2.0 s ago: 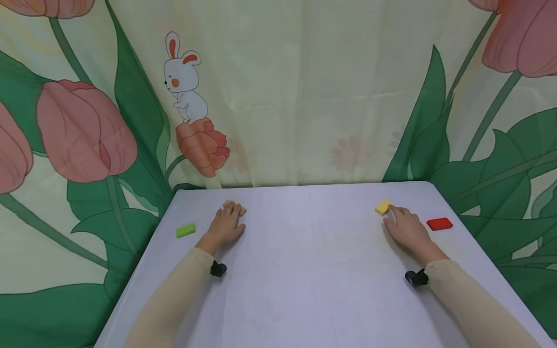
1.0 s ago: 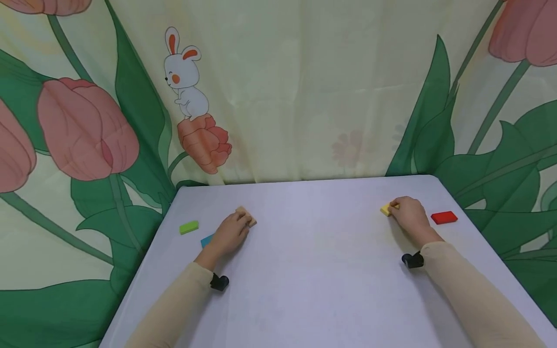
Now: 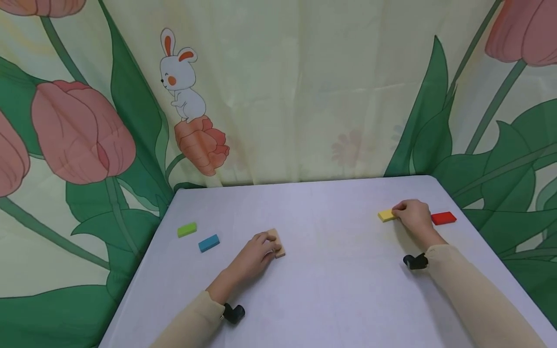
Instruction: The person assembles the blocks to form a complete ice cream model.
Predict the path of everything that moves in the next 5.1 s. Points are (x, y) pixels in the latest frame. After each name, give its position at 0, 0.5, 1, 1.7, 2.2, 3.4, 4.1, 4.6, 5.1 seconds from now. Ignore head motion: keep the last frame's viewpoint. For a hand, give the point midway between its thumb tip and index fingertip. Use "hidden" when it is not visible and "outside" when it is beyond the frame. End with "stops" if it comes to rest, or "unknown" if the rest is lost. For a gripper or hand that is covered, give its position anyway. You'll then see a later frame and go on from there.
plain wooden block: (277, 243) (289, 256) (301, 264) (314, 268) (319, 270) stops
yellow block: (388, 215) (385, 217) (379, 222) (362, 227) (349, 231) (327, 239) (319, 241) stops
left hand: (280, 253) (292, 266) (304, 274) (318, 279) (323, 281) (324, 282) (315, 253) (296, 232) (296, 233)
right hand: (399, 213) (398, 213) (393, 219) (375, 226) (361, 229) (339, 238) (332, 235) (348, 223) (347, 226)

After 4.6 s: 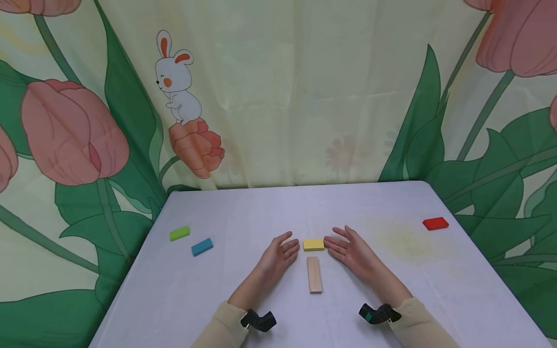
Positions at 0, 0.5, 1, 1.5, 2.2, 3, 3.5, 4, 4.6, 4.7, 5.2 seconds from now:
red block: (435, 223) (435, 223) (435, 223) (435, 223) (435, 223) (435, 223) (433, 222) (433, 222) (421, 226) (419, 226) (408, 226)
left hand: (291, 235) (291, 236) (292, 240) (295, 242) (308, 255) (325, 286) (321, 283) stops
right hand: (343, 227) (341, 230) (341, 233) (340, 236) (341, 237) (405, 214) (438, 223) (443, 228) (432, 231) (429, 231) (419, 230)

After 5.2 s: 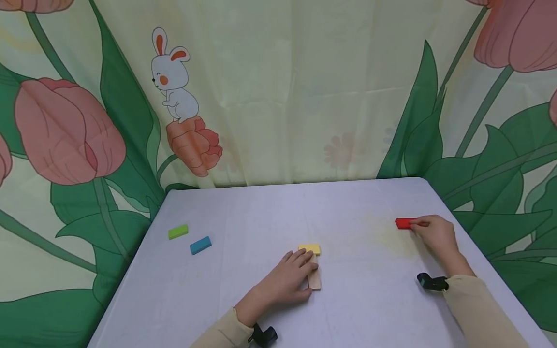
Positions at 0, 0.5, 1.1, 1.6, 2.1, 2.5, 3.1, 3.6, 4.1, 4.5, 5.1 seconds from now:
red block: (406, 223) (397, 223) (384, 224) (373, 225) (365, 225) (357, 225) (347, 227) (338, 227) (329, 228) (323, 229) (315, 230)
right hand: (418, 227) (407, 227) (394, 228) (382, 228) (374, 227) (366, 228) (355, 225) (346, 226) (337, 227) (332, 228) (324, 230)

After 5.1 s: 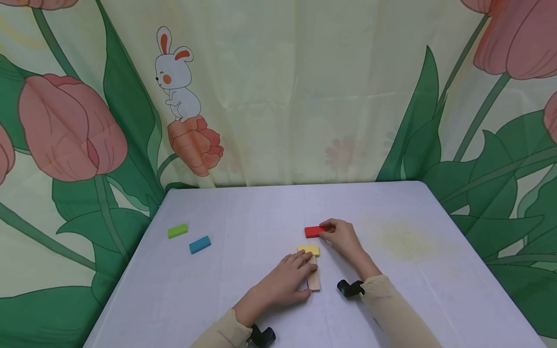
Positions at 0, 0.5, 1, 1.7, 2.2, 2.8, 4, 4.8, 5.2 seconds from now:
red block: (315, 231) (311, 232) (307, 233) (308, 234) (308, 234) (307, 237) stops
left hand: (317, 281) (317, 280) (318, 281) (306, 237) (297, 228) (295, 231) (295, 239) (259, 242) (239, 247)
right hand: (323, 231) (319, 233) (317, 233) (324, 224) (327, 223) (326, 227) (323, 235) (316, 260) (314, 271)

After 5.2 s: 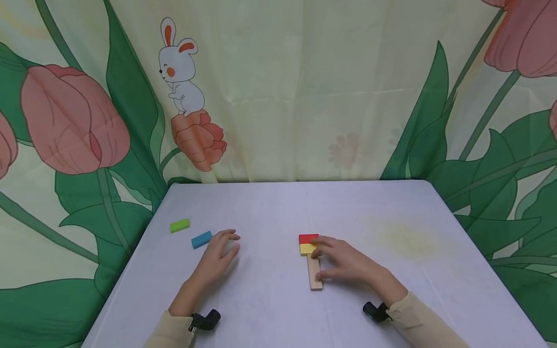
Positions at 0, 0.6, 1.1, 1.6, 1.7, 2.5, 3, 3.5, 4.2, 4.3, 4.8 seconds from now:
blue block: (202, 239) (205, 238) (206, 237) (216, 233) (218, 232) (243, 226) (262, 224) (276, 223) (294, 225) stops
left hand: (241, 244) (210, 247) (209, 247) (219, 245) (220, 244) (248, 238) (268, 236) (282, 237) (298, 238) (299, 239) (286, 222)
right hand: (317, 270) (318, 271) (317, 268) (317, 268) (317, 267) (317, 268) (317, 268) (317, 268) (317, 267) (317, 267) (326, 224)

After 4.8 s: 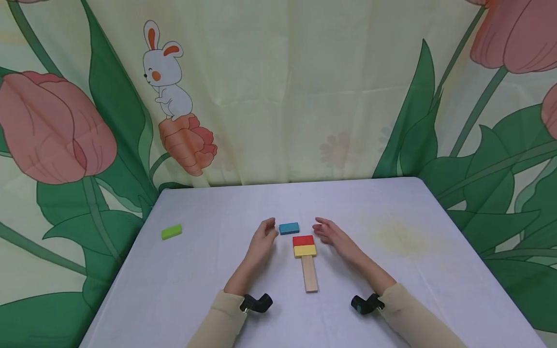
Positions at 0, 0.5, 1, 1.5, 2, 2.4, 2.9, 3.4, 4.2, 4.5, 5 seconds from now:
blue block: (289, 228) (289, 228) (295, 228) (301, 229) stops
green block: (171, 232) (171, 232) (171, 232) (171, 232) (171, 232) (171, 232) (171, 232) (171, 232) (172, 231) (177, 228) (190, 223)
left hand: (279, 225) (266, 221) (273, 219) (278, 220) (280, 223) (273, 227) (242, 225) (200, 230) (177, 241) (182, 239) (193, 235)
right hand: (319, 225) (321, 214) (319, 215) (324, 216) (325, 221) (318, 227) (309, 265) (313, 271) stops

